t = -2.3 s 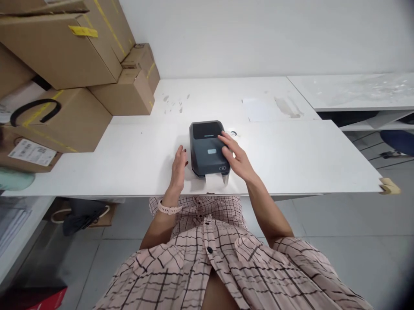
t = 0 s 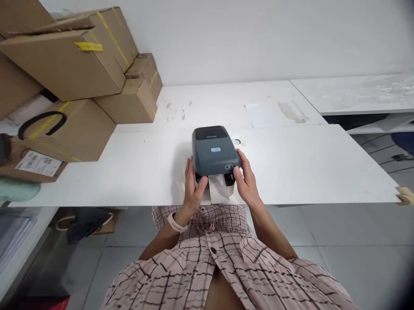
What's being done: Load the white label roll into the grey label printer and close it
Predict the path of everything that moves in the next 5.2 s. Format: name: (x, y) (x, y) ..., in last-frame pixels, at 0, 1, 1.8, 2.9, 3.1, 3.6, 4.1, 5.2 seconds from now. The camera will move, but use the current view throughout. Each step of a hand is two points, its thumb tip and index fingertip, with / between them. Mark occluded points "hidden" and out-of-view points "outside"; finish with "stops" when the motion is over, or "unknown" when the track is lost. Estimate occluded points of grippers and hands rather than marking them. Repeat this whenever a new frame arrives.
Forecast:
grey label printer: (214, 155) (211, 139) stops
large white label roll: (237, 143) (237, 143) (237, 143) (236, 139) (231, 132) (213, 153) stops
small white label roll with black core: hidden (211, 156) (258, 171) (255, 163) stops
right hand: (234, 167)/(237, 147) (211, 152)/(208, 152) (259, 177)/(245, 164) (235, 144)/(235, 132) (229, 142)/(226, 124) (210, 164)/(203, 151) (206, 162)/(199, 150) (230, 131)/(227, 112)

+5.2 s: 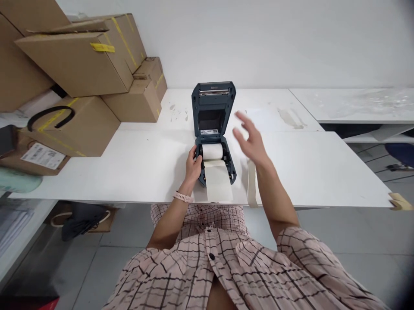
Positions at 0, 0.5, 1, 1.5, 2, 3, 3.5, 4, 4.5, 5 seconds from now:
grey label printer: (213, 138) (213, 139) (213, 139) (215, 157) (215, 157) (216, 158) (216, 157) (216, 159) (218, 156) (216, 139)
left hand: (201, 154)/(197, 145) (208, 156)/(205, 145) (231, 187)/(226, 169) (221, 207)/(228, 206) (209, 166)/(202, 156) (213, 192)/(209, 200) (207, 191)/(205, 201) (203, 181)/(195, 166) (192, 172)/(195, 157) (207, 150)/(196, 136)
right hand: (233, 131)/(230, 114) (235, 91)/(225, 86) (242, 91)/(225, 87) (231, 161)/(221, 156) (229, 165)/(233, 155) (229, 169)/(235, 158) (220, 175)/(219, 159) (227, 177)/(232, 161) (248, 168)/(239, 154) (233, 104)/(241, 87)

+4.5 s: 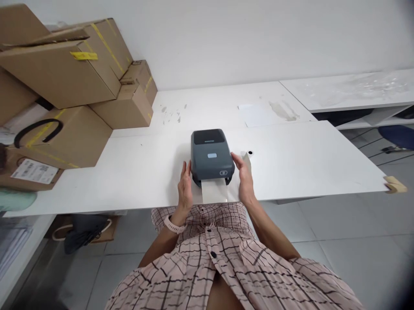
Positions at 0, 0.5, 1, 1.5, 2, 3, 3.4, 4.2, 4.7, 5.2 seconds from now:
grey label printer: (212, 156) (208, 138) (209, 137) (209, 137) (209, 137) (209, 136) (210, 137) (209, 136) (209, 141) (210, 158)
large white label roll: (207, 152) (207, 152) (208, 152) (223, 146) (235, 142) stops
small white label roll with black core: (249, 155) (249, 155) (249, 155) (249, 155) (249, 155) (207, 151) (207, 156) stops
left hand: (186, 174)/(189, 159) (201, 150)/(189, 137) (197, 160)/(194, 143) (197, 160)/(193, 144) (197, 159)/(193, 144) (198, 159)/(194, 143) (197, 159)/(193, 143) (206, 157)/(192, 145) (212, 184)/(191, 165) (201, 166)/(188, 157)
right hand: (241, 165)/(233, 152) (222, 102)/(228, 83) (208, 158)/(198, 140) (225, 160)/(206, 130) (235, 150)/(231, 128) (209, 156)/(202, 149) (209, 162)/(202, 156) (218, 174)/(211, 168) (237, 85)/(215, 89) (223, 164)/(231, 145)

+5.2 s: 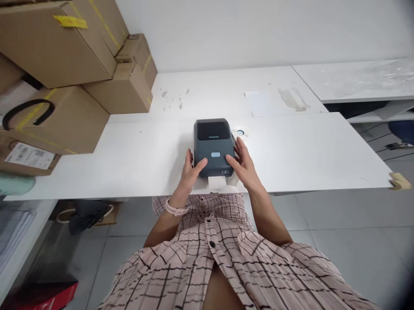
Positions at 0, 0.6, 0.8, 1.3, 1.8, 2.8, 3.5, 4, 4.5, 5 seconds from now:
grey label printer: (213, 148) (214, 149) (215, 147) (214, 148) (213, 146) (213, 124) stops
small white label roll with black core: (212, 146) (212, 146) (212, 146) (212, 146) (212, 146) (212, 146) (211, 147) (291, 148) (261, 154) (261, 154)
left hand: (204, 156)/(189, 146) (200, 172)/(191, 169) (213, 181)/(213, 194) (218, 181)/(212, 192) (192, 170)/(192, 163) (205, 120)/(191, 101) (201, 149)/(195, 128) stops
right hand: (227, 155)/(236, 135) (227, 157)/(232, 141) (228, 157)/(232, 141) (227, 159)/(233, 141) (212, 170)/(210, 157) (229, 98)/(230, 89) (213, 146)/(202, 147) (285, 153)/(280, 143) (263, 153)/(257, 143) (241, 140)/(236, 127)

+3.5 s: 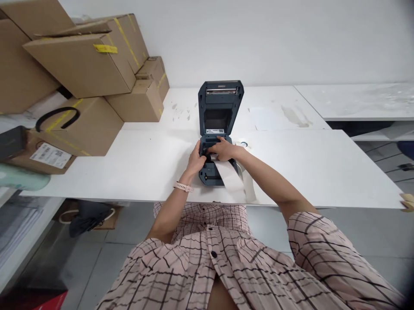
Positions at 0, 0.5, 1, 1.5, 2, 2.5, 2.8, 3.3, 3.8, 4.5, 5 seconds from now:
grey label printer: (218, 135) (218, 137) (218, 136) (218, 136) (220, 136) (218, 136) (219, 136) (218, 135) (218, 138) (218, 157) (218, 157)
large white label roll: (243, 145) (243, 145) (243, 145) (245, 143) (217, 151) (216, 153) (216, 153) (216, 153) (216, 153) hidden hidden
small white label roll with black core: (215, 157) (293, 161) (265, 166) stops
left hand: (206, 158)/(202, 138) (205, 158)/(200, 140) (204, 158)/(200, 140) (205, 158)/(200, 140) (206, 157)/(201, 139) (207, 156)/(200, 140) (207, 155)/(200, 141) (213, 172)/(203, 156) (215, 182)/(200, 161) (212, 169)/(204, 156) (211, 184)/(198, 174)
right hand: (218, 156)/(208, 156) (287, 165)/(282, 156) (266, 165)/(260, 155) (244, 152)/(240, 139) (213, 161)/(210, 147) (212, 173)/(207, 160) (209, 183)/(207, 167) (222, 178)/(216, 164) (247, 79)/(226, 87) (232, 169)/(237, 158) (233, 170)/(236, 157)

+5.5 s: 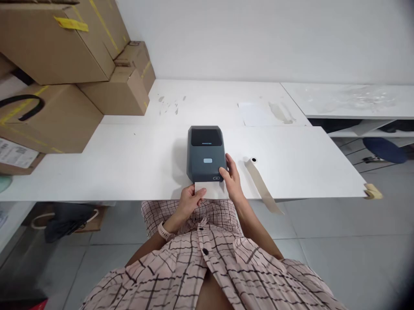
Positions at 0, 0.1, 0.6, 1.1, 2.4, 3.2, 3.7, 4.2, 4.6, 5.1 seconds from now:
grey label printer: (206, 154) (207, 153) (205, 152) (206, 154) (207, 133) stops
large white label roll: hidden hidden hidden hidden (205, 148) (235, 136) (230, 137) stops
small white label roll with black core: (252, 162) (252, 162) (252, 162) (252, 162) (252, 162) (252, 162) (252, 162) (211, 153) (204, 153) (204, 153)
left hand: (209, 188)/(203, 195) (208, 190)/(203, 195) (192, 172)/(186, 158) (196, 172)/(185, 156) (193, 154)/(194, 147) (193, 155)/(195, 144) (192, 155)/(195, 144) (193, 155)/(194, 144) (194, 154)/(195, 144) (198, 151)/(193, 142)
right hand: (221, 167)/(225, 153) (218, 170)/(220, 153) (204, 168)/(201, 155) (225, 172)/(227, 156) (202, 157)/(193, 134) (234, 144)/(229, 123) (256, 160)/(250, 149) (212, 157)/(203, 146) (203, 155)/(198, 150) (205, 177)/(197, 169)

